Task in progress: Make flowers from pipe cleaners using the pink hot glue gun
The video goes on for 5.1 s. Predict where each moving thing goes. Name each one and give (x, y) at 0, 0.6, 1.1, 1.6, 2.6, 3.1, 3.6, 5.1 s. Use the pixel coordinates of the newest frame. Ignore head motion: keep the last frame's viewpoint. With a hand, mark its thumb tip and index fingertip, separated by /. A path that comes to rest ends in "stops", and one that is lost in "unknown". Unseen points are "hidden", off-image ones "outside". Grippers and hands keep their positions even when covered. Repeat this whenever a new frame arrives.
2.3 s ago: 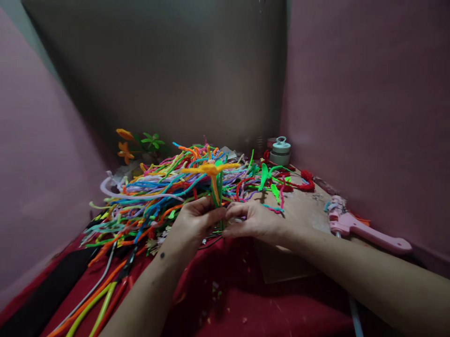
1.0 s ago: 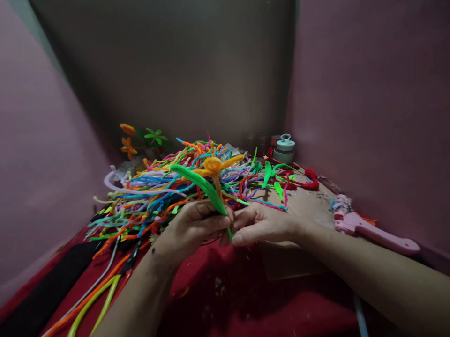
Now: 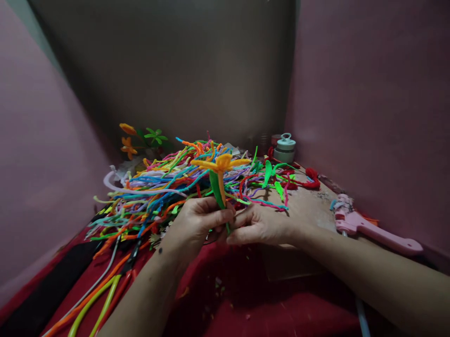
orange pipe cleaner flower with green leaf: (220, 176) (214, 173) (217, 173) (219, 176) (220, 170) (207, 175) (210, 182) (222, 182)
left hand: (235, 212)/(232, 217) (230, 206)/(232, 200) (234, 207)/(230, 212) (233, 208)/(229, 210) (218, 190)/(224, 207) (233, 204)/(224, 214) (227, 203)/(234, 201) (226, 200)/(225, 200)
right hand: (227, 242)/(225, 249) (231, 230)/(232, 245) (227, 224)/(226, 241) (226, 226)/(223, 245) (231, 225)/(226, 236) (229, 221)/(228, 236) (231, 223)/(217, 242) (228, 226)/(227, 234)

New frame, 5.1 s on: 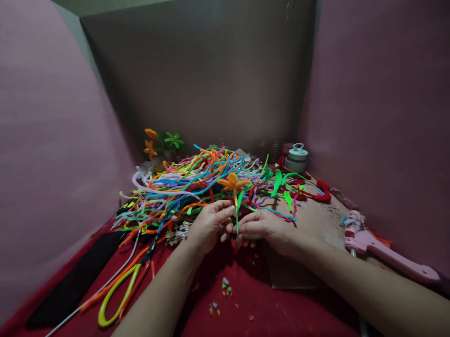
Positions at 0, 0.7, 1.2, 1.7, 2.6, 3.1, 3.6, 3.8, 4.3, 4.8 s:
scissors with red and yellow handles: (136, 278) (139, 281) (173, 294) (227, 315) (228, 292) (190, 290) (154, 288) (140, 287) stops
left hand: (237, 207)/(236, 207) (136, 286)/(137, 276) unknown
right hand: (239, 232)/(237, 239) (237, 226)/(237, 245) (241, 226)/(241, 245) (243, 227)/(241, 244) (242, 238)/(236, 243) (242, 243)/(232, 239) (241, 242)/(234, 239) (243, 238)/(233, 232) (246, 234)/(229, 224) (244, 239)/(227, 228)

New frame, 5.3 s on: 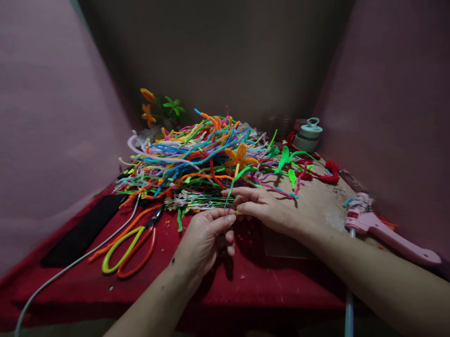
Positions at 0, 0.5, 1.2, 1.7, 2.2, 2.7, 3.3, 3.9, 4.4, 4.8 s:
orange pipe cleaner flower with green leaf: (239, 164) (238, 164) (240, 162) (235, 171) (233, 172) (223, 150) (215, 155) (207, 149) (213, 154) (218, 146)
tape roll with white core: (241, 213) hidden hidden hidden hidden (275, 223) stops
left hand: (237, 216)/(236, 215) (237, 212)/(233, 221) (241, 222)/(239, 222) (229, 184)/(224, 190) (237, 197)/(231, 205) (241, 174)/(230, 178) (241, 173)/(233, 182) (239, 180)/(236, 183) (243, 192)/(242, 191) (231, 175)/(232, 175)
right hand: (239, 210)/(224, 199) (239, 212)/(223, 202) (241, 210)/(222, 192) (244, 208)/(227, 204) (256, 220)/(260, 217) (248, 187)/(252, 200) (240, 196)/(247, 212) (241, 199)/(241, 212) (247, 206)/(240, 217) (239, 196)/(242, 207)

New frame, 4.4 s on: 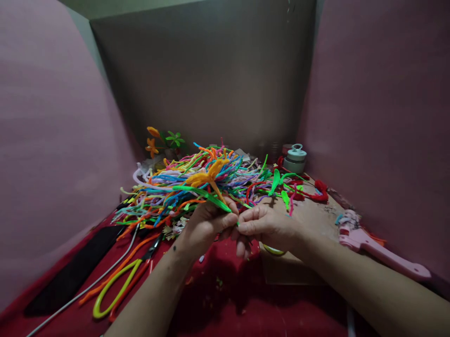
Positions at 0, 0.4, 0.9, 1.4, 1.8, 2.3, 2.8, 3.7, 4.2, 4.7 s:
orange pipe cleaner flower with green leaf: (211, 184) (215, 176) (221, 190) (227, 192) (229, 195) (229, 186) (226, 192) (230, 189) (227, 195) (221, 200)
left hand: (238, 217)/(237, 217) (227, 202)/(228, 201) (230, 205)/(235, 206) (224, 202)/(227, 209) (215, 200)/(212, 205) (208, 199)/(203, 189) (225, 211)/(226, 207) (204, 201)/(209, 190) (234, 208)/(235, 209) (226, 209)/(230, 212)
right hand: (242, 230)/(237, 242) (235, 221)/(239, 232) (233, 225)/(233, 232) (236, 224)/(234, 229) (235, 226)/(234, 231) (237, 221)/(236, 225) (234, 230)/(236, 234) (236, 222)/(236, 226) (235, 222)/(238, 228) (237, 228)/(245, 239)

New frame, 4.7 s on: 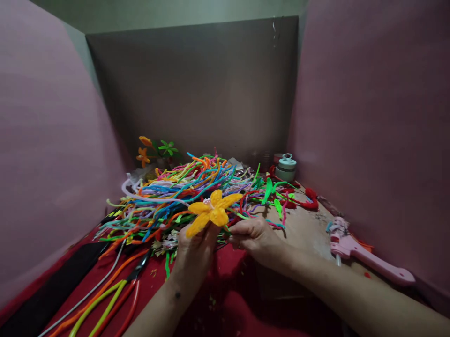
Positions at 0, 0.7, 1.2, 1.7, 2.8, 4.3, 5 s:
orange pipe cleaner flower with green leaf: (214, 212) (232, 184) (239, 176) (270, 166) (264, 172) stops
left hand: (220, 221)/(224, 224) (223, 218)/(222, 210) (231, 228)/(236, 230) (235, 232)/(240, 235) (238, 237)/(241, 242) (208, 224)/(210, 224) (211, 229)/(212, 228)
right hand: (231, 241)/(239, 252) (237, 215)/(236, 226) (246, 200)/(243, 209) (270, 187)/(267, 190) (286, 173)/(284, 172) (293, 188)/(288, 190) unknown

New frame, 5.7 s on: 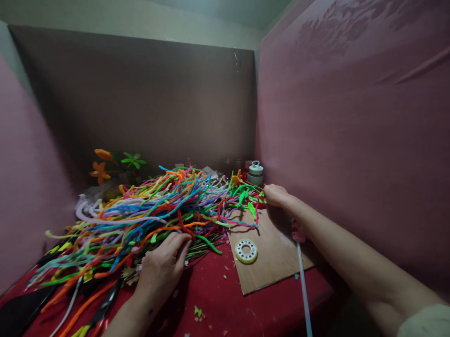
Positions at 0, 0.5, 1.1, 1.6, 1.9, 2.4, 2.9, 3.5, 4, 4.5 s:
red pipe cleaner petal: hidden hidden (238, 204) (227, 214) (215, 211) (217, 216) (230, 230) (230, 229) (224, 218) (220, 217)
left hand: (191, 243)/(192, 242) (192, 245)/(192, 242) (206, 230)/(207, 219) (219, 221)/(223, 219) (218, 219)/(217, 221) (221, 225)/(220, 231) (234, 233)/(232, 240) (234, 232)/(234, 242) (226, 228)/(227, 232) (227, 228)/(225, 233)
right hand: (263, 200)/(263, 195) (262, 191)/(262, 189) (242, 203)/(239, 204) (225, 220)/(222, 212) (261, 173)/(258, 174) (250, 194)/(245, 196) (229, 222)/(227, 227) (230, 221)/(228, 227) (312, 237)/(301, 220) (306, 242)/(296, 217)

